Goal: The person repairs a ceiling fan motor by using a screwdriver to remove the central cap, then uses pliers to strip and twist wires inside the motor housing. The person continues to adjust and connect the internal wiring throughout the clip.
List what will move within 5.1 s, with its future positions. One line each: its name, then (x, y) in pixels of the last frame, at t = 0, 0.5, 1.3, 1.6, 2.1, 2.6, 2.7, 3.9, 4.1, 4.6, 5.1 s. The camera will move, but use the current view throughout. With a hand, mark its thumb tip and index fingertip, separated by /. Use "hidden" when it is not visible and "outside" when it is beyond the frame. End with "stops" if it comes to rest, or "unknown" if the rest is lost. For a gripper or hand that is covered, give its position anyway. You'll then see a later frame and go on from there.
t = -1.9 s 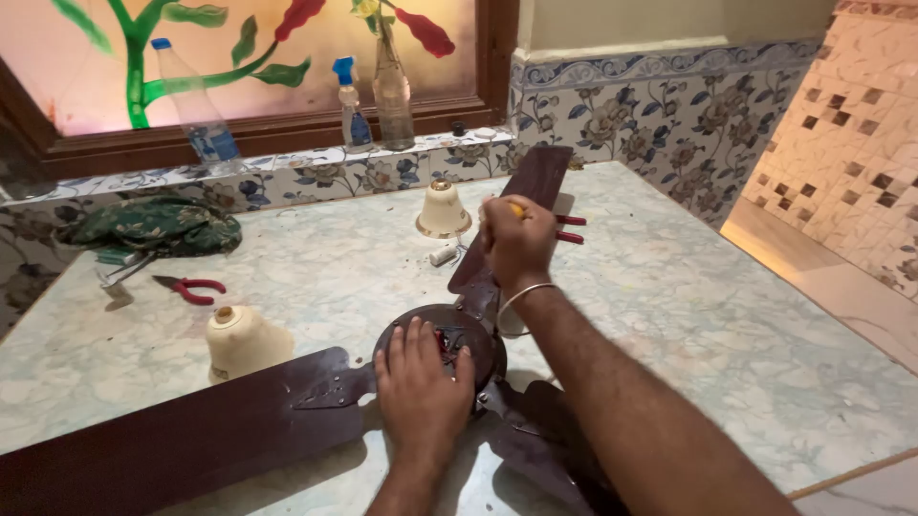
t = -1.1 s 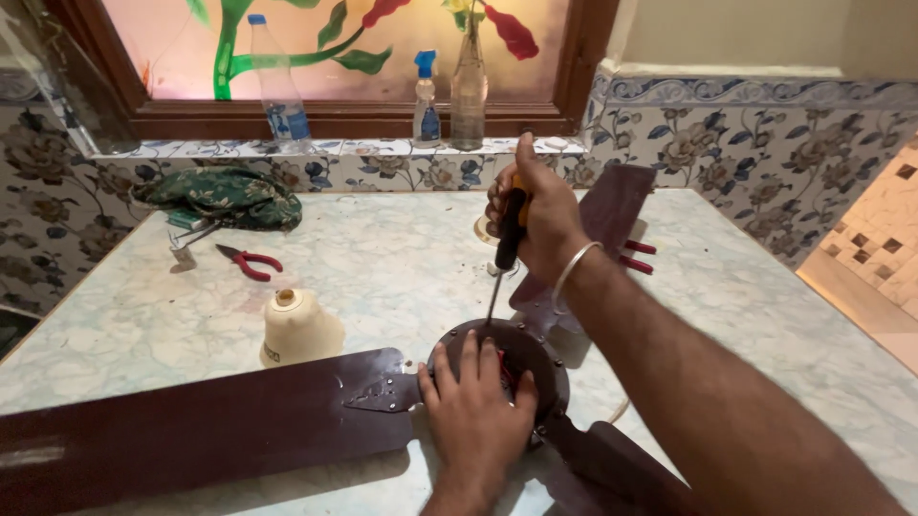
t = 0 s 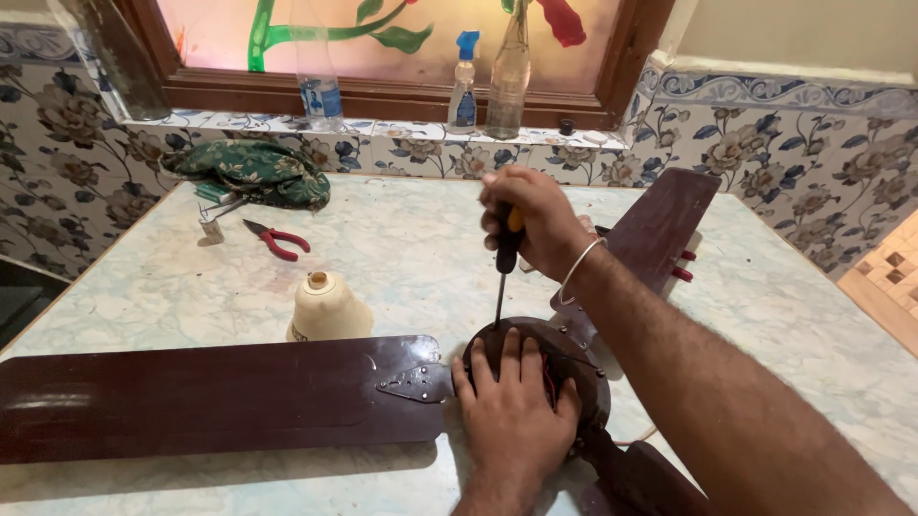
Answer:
yellow and black screwdriver: (508, 251) (512, 253) (516, 252) (523, 254) (502, 263) (511, 260) (509, 263) (503, 272) (503, 274) (608, 304) (591, 378)
left hand: (568, 383)/(523, 336) (568, 384)/(523, 338) (566, 384)/(523, 338) (564, 387)/(523, 340) (566, 387)/(521, 340) (569, 379)/(518, 337) (569, 379)/(520, 337) (590, 405)/(534, 345) (585, 399)/(524, 347) (568, 379)/(519, 338) (581, 433)/(524, 362)
right hand: (489, 182)/(500, 196) (506, 178)/(518, 195) (514, 172)/(525, 194) (523, 175)/(534, 195) (490, 204)/(463, 220) (516, 188)/(516, 218) (511, 193)/(514, 226) (510, 188)/(505, 221) (510, 193)/(505, 226) (630, 210)/(614, 249) (599, 302)/(583, 338)

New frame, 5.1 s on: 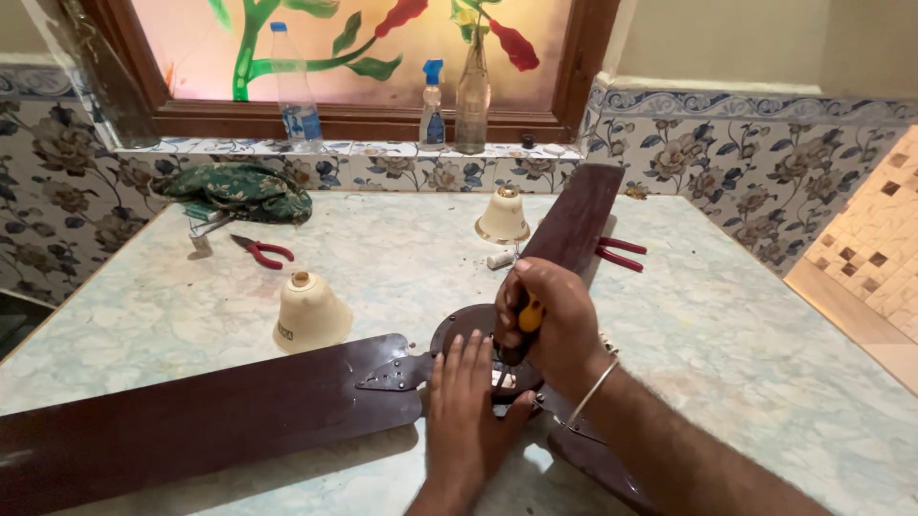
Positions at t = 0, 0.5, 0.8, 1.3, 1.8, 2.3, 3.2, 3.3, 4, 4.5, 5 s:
yellow and black screwdriver: (524, 330) (519, 334) (513, 326) (500, 323) (516, 340) (515, 341) (513, 347) (511, 345) (603, 281) (710, 370) (753, 398)
left hand: (531, 394)/(481, 337) (518, 386)/(480, 344) (506, 381)/(479, 346) (501, 382)/(480, 359) (503, 389)/(482, 350) (502, 390)/(481, 352) (499, 395)/(481, 354) (501, 395)/(482, 354) (490, 395)/(472, 354) (469, 400)/(466, 366) (467, 419)/(460, 406)
right hand: (526, 268)/(517, 299) (516, 274)/(508, 306) (505, 278)/(501, 308) (484, 287)/(492, 320) (506, 291)/(503, 324) (505, 289)/(505, 319) (514, 288)/(506, 321) (514, 289)/(504, 322) (602, 242)/(595, 271) (703, 388)/(701, 374) (712, 415)/(702, 390)

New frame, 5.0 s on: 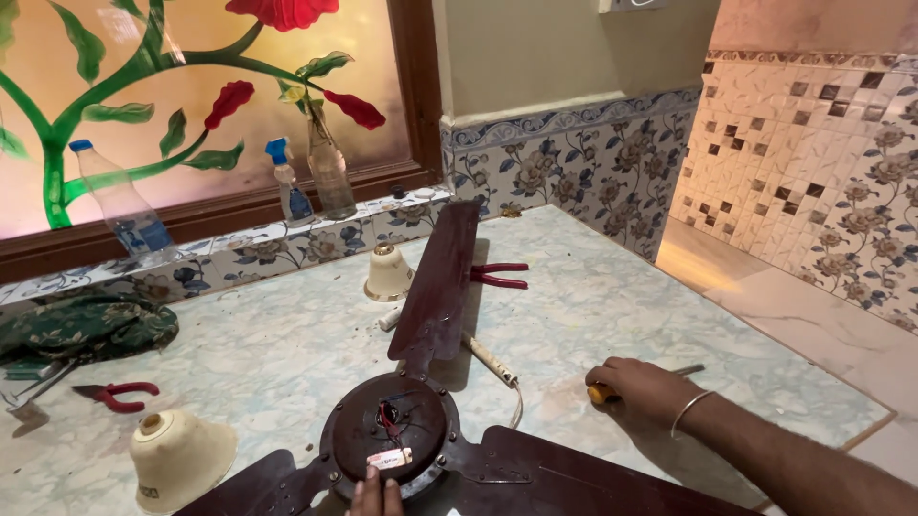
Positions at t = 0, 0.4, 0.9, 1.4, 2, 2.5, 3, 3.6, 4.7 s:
dark brown ceiling fan: (390, 434) (382, 432) (404, 430) (409, 425) (412, 423) (401, 429) (398, 433) (387, 436) (387, 443)
left hand: (398, 493)/(387, 482) outside/(387, 483) outside/(381, 489) outside/(380, 487) outside/(399, 489) outside/(400, 492) outside/(403, 493) (384, 423)/(368, 393) (384, 384)/(386, 388)
right hand: (604, 412)/(592, 389) (631, 503)/(620, 467) (637, 494)/(622, 463) (629, 496)/(613, 467) (612, 496)/(594, 472) (555, 503)/(532, 464) (374, 444)/(384, 370) (411, 407)/(403, 384) (415, 362)/(398, 359)

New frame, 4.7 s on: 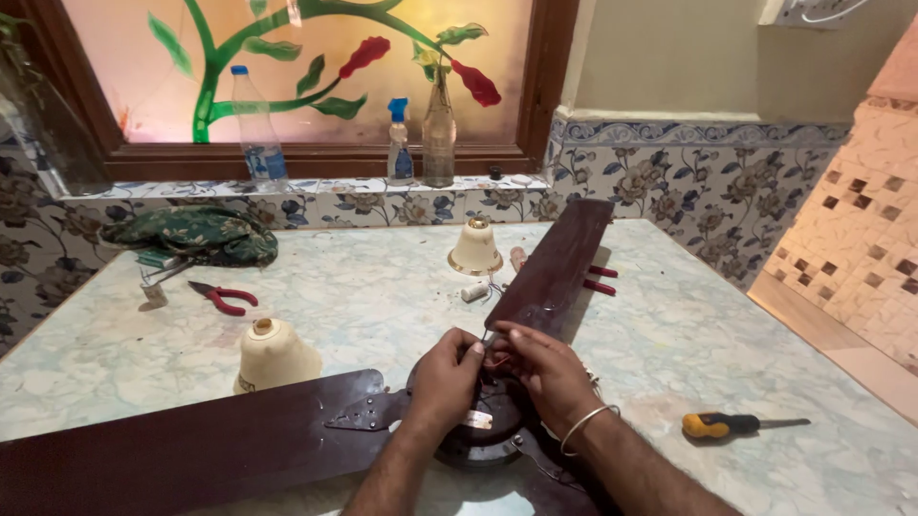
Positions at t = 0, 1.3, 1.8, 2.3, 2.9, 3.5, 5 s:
right hand: (517, 335)/(497, 329) (518, 334)/(509, 334) (512, 347)/(507, 343) (519, 336)/(514, 340) (546, 318)/(536, 327) (501, 413)/(504, 406) (537, 387)/(540, 373)

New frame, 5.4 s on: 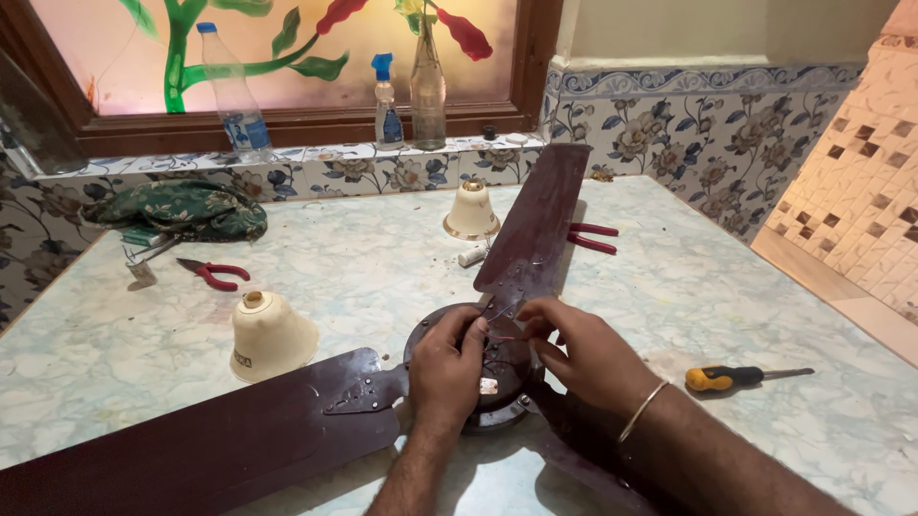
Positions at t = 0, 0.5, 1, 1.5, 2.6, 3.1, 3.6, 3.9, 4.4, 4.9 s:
large red-handled combination pliers: (588, 235) (588, 235) (588, 235) (588, 235) (588, 235) (580, 220) (569, 224) (566, 223) (573, 243) (572, 251)
left hand: (482, 320)/(480, 313) (483, 320)/(481, 313) (482, 319)/(479, 313) (481, 320)/(479, 315) (500, 320)/(494, 307) (501, 315)/(498, 317) (507, 322)/(496, 316) (504, 318)/(495, 320) stops
right hand: (538, 348)/(526, 316) (540, 337)/(534, 312) (508, 371)/(516, 352) (517, 355)/(517, 343) (515, 313)/(514, 302) (597, 240)/(612, 226) (578, 257)/(586, 250) (581, 252)/(587, 247) (591, 278)/(599, 273) (573, 277)/(592, 260)

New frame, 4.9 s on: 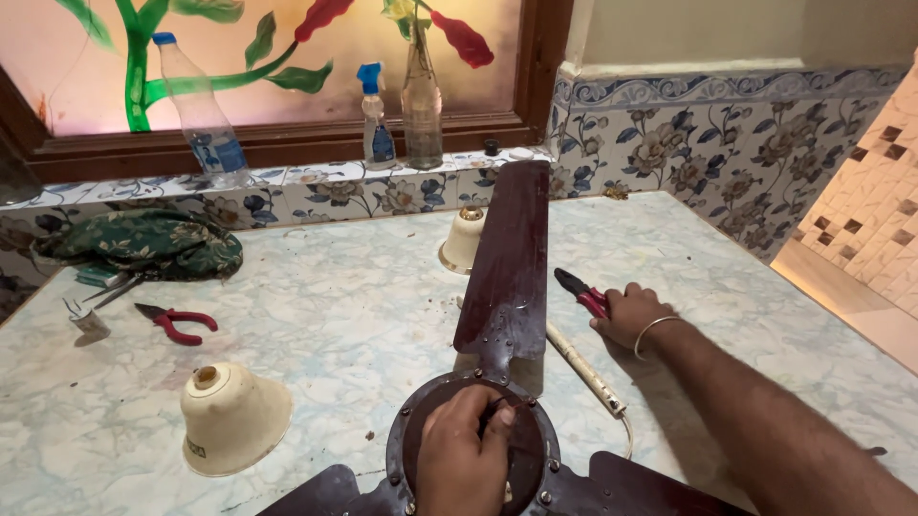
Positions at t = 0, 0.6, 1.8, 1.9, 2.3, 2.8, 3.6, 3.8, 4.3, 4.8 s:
dark brown ceiling fan: (472, 450) (469, 467) (473, 466) (476, 467) (475, 468) (472, 471) (470, 461) (462, 467) (471, 470) (472, 468)
large red-handled combination pliers: (590, 298) (634, 373) (553, 428) (556, 428) (554, 425) (550, 416) (548, 383) (745, 192) (615, 346) (545, 375)
left hand: (509, 407)/(499, 400) (501, 399)/(499, 397) (501, 389)/(498, 386) (502, 391)/(499, 385) (502, 393)/(502, 385) (502, 395)/(500, 386) (503, 389)/(500, 373) (499, 408)/(499, 392) (511, 401)/(505, 390) (512, 410)/(509, 398)
right hand: (590, 325)/(611, 302) (621, 385)/(611, 379) (579, 443)/(570, 415) (581, 443)/(571, 418) (583, 443)/(567, 408) (553, 408)/(576, 407) (568, 366)/(557, 360) (730, 220)/(723, 216) (612, 369)/(601, 349) (533, 407)/(539, 380)

